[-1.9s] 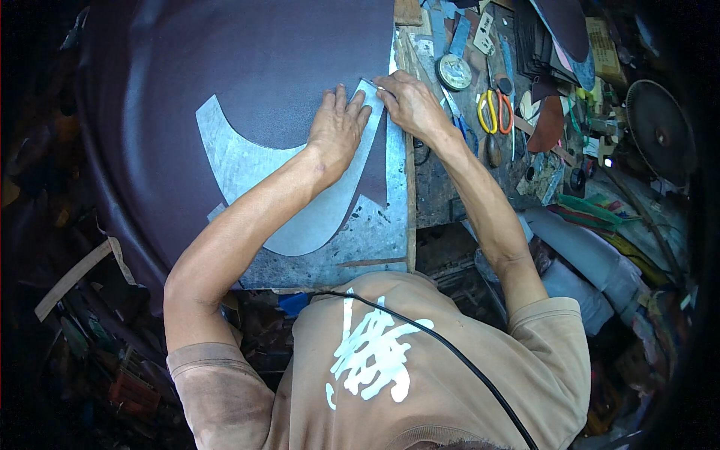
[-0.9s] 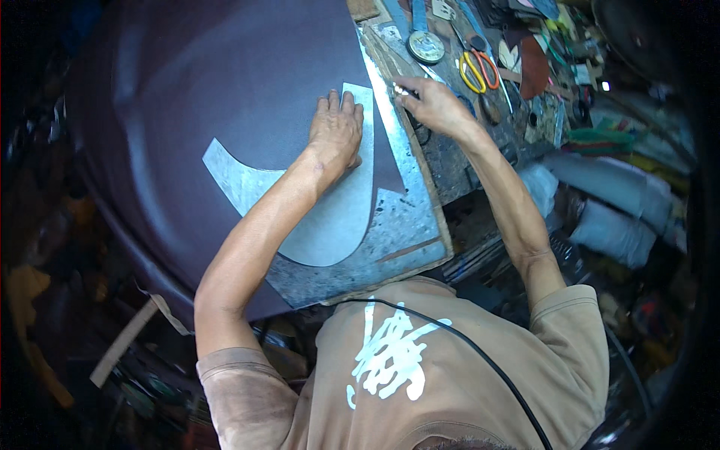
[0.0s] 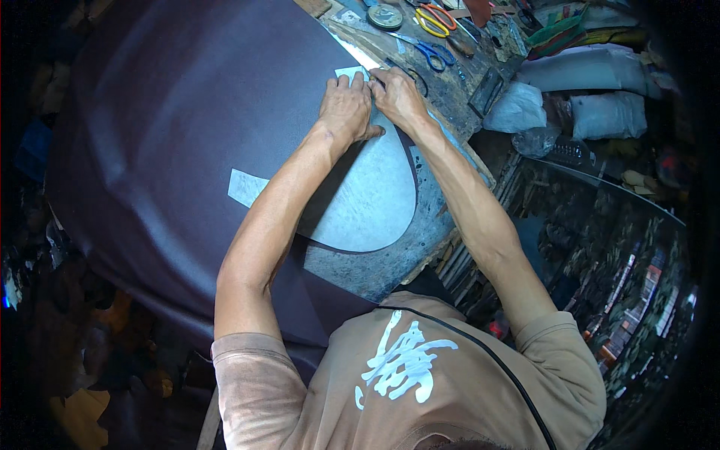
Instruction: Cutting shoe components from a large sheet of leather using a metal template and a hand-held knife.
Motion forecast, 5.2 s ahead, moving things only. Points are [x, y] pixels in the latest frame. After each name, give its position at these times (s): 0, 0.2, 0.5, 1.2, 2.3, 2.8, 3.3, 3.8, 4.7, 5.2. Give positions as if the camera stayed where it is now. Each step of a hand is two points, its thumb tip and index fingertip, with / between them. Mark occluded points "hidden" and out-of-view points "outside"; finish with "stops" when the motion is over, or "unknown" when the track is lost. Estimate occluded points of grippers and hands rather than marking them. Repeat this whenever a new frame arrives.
curved metal template: [354, 200] [354, 201] [351, 200] [360, 202] [350, 204] [337, 184] [337, 178] [325, 187] [329, 191] [331, 194]
hand-held cutting knife: [377, 80] [378, 81] [383, 90] [410, 153] [415, 247] [442, 191] [439, 126] [499, 36] [456, 176] [431, 194]
narrow triangular leather scrap: hidden hidden hidden [410, 128] [410, 128] [410, 128] [408, 109] [476, 38] hidden hidden
left hand: [375, 135]/[364, 86] [376, 135]/[364, 86] [375, 134]/[363, 85] [387, 155]/[377, 129] [402, 182]/[380, 124] [403, 184]/[382, 147] [402, 175]/[384, 155] [384, 189]/[369, 161] [388, 186]/[365, 169] [403, 220]/[371, 196]
right hand: [374, 83]/[374, 71] [374, 82]/[373, 72] [378, 91]/[378, 81] [409, 152]/[409, 139] [412, 233]/[414, 227] [435, 192]/[439, 186] [419, 128]/[425, 127] [487, 39]/[485, 37] [445, 167]/[430, 166] [417, 183]/[411, 173]

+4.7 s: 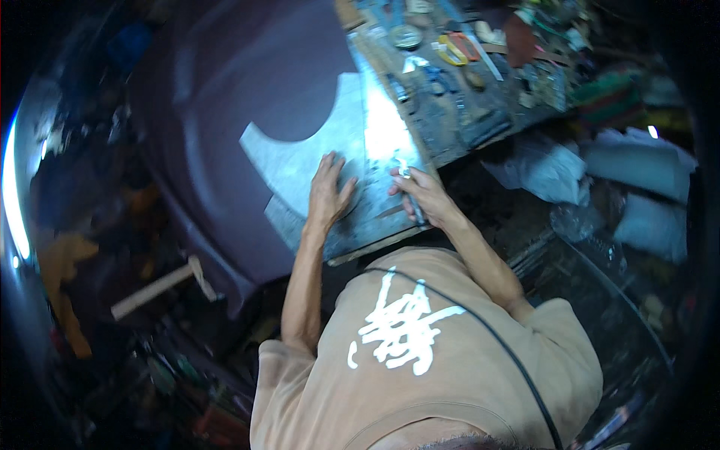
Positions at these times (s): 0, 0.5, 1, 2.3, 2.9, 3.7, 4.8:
curved metal template: [309, 169] [310, 173] [304, 170] [246, 192] [231, 206] stops
hand-held cutting knife: [411, 193] [384, 202] [378, 202] [402, 215] [414, 211] outside outside
U-shaped dark leather shoe piece: hidden hidden [303, 233] [292, 230] [297, 247] outside outside
left hand: [353, 182]/[341, 161] [357, 215]/[334, 183] [326, 181]/[302, 157] [218, 213]/[214, 208] [296, 170]/[282, 158] [348, 160]/[327, 144] unknown
right hand: [397, 179]/[392, 177] [371, 186]/[375, 178] [363, 182]/[368, 182] [384, 200]/[389, 201] [395, 193]/[405, 171] unknown

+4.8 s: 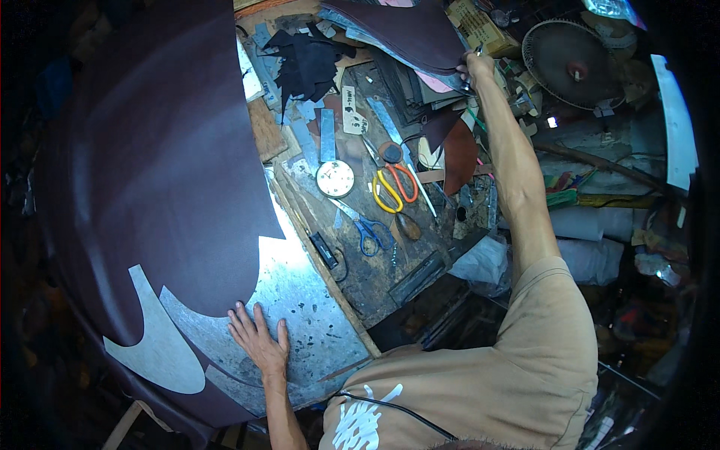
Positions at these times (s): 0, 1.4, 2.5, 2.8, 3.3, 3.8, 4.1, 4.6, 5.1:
curved metal template: [161, 354] [161, 354] [161, 354] [161, 354] [168, 357] [171, 291] [187, 301] stops
hand-held cutting knife: [474, 62] [426, 47] [354, 133] [286, 333] [212, 338] [256, 275] [296, 233] [310, 183] [307, 172]
large dark purple leather sheet: [152, 169] [152, 169] [152, 169] [152, 169] [152, 169] [152, 169] [152, 169] [150, 230] [142, 208]
right hand: [463, 55]/[462, 54] [415, 52]/[425, 43] [329, 136]/[343, 143] [252, 324]/[262, 324] [187, 332]/[192, 327] [229, 261]/[235, 255] [281, 231]/[295, 219] [296, 185]/[307, 189] [294, 179]/[302, 171]

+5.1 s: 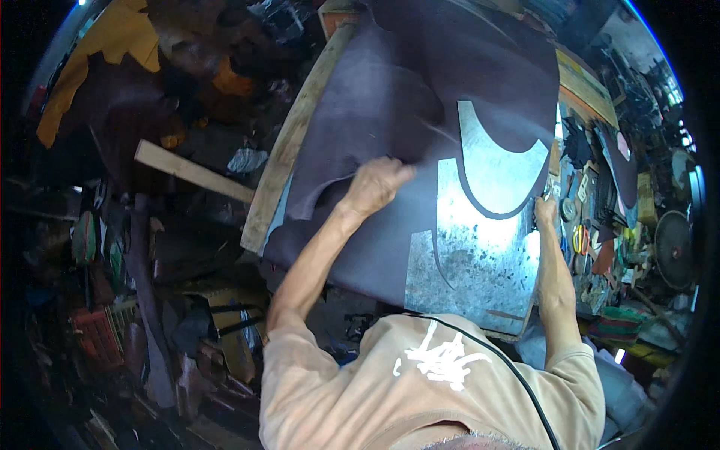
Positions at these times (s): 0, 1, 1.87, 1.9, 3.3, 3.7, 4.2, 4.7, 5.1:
hand-held cutting knife: [544, 202] [540, 202] [534, 276] [535, 279] [527, 277] [526, 275] [523, 279] [533, 286] [528, 281]
large dark purple leather sheet: [433, 112] [430, 106] [425, 143] [424, 138] [391, 181] [382, 182] [434, 140] [401, 156] [426, 131]
left hand: [397, 178]/[404, 177] [313, 148]/[286, 156] [260, 230]/[255, 232] [261, 234]/[257, 237] [368, 300]/[377, 278] [320, 331]/[316, 325] [406, 223]/[400, 206] [279, 119]/[269, 120] [283, 103]/[273, 109]
right hand: [537, 199]/[541, 200] [535, 192]/[534, 206] [525, 272]/[527, 279] [525, 274]/[528, 280] [522, 276]/[528, 272] [521, 275]/[527, 268] [520, 280]/[529, 271] [528, 284]/[537, 271] [524, 282]/[533, 267]

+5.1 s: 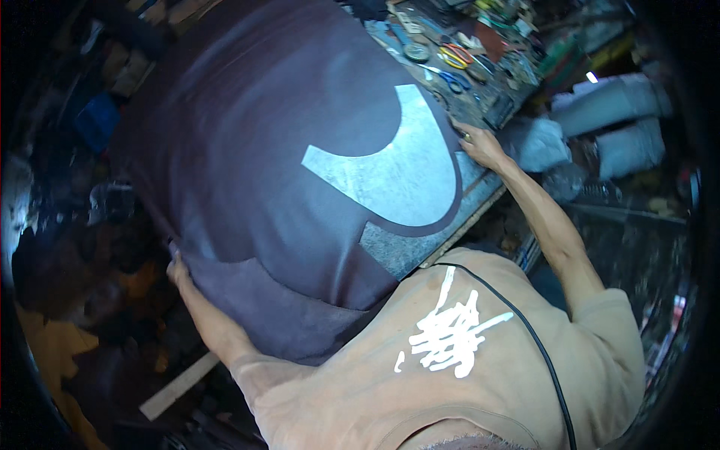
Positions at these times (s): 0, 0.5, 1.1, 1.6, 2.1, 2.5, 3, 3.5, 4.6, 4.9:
curved metal template: [399, 183] [399, 183] [399, 199] [402, 195] [398, 195] [394, 196] [394, 199] [405, 206] stops
hand-held cutting knife: [465, 136] [465, 151] [430, 121] [425, 118] [424, 118] [425, 115] [413, 96] [430, 104] stops
large dark purple leather sheet: [270, 141] [272, 142] [271, 194] [277, 225] [264, 223] [254, 211] [270, 160] stops
left hand: [176, 248]/[178, 258] [180, 258]/[178, 265] [365, 232]/[343, 211] [295, 336]/[286, 364] [273, 377]/[270, 377] [258, 374]/[252, 381] [323, 200]/[286, 183] unknown
right hand: [463, 141]/[456, 123] [464, 156]/[458, 140] [427, 125]/[418, 109] [419, 124]/[417, 106] [419, 124]/[415, 106] [420, 122]/[414, 103] [407, 109]/[406, 90] [428, 113]/[424, 95] [429, 118]/[423, 98] [427, 112]/[422, 92]

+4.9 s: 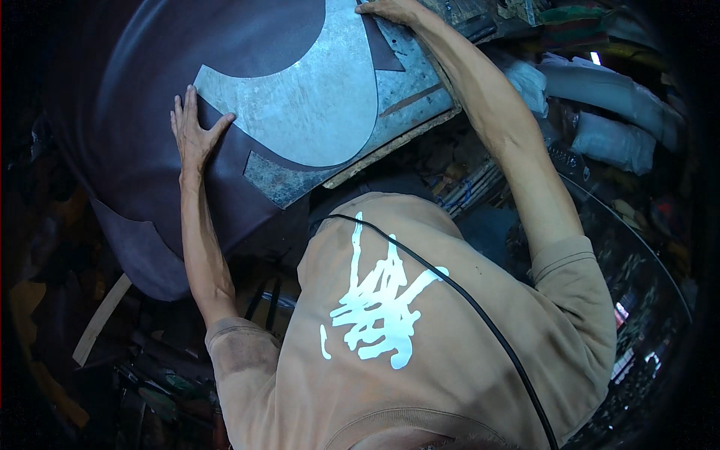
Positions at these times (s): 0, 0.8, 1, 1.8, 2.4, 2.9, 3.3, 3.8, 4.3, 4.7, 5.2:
curved metal template: [309, 115] [310, 115] [306, 118] [307, 111] [327, 99] [321, 95] [312, 99] [320, 95] [318, 100] [318, 103] [329, 94]
hand-held cutting knife: [368, 0] outside outside [297, 84] [214, 87] [208, 90] [215, 94] [234, 112] [279, 146] [314, 168] [326, 168]
right hand: [359, 7]/outside [359, 6]/outside [348, 10]/outside [312, 91]/[291, 79] [213, 94]/[211, 79] [211, 94]/[212, 84] [214, 96]/[219, 88] [234, 115]/[233, 103] [276, 146]/[272, 134] [315, 168]/[306, 156] [325, 167]/[313, 155]

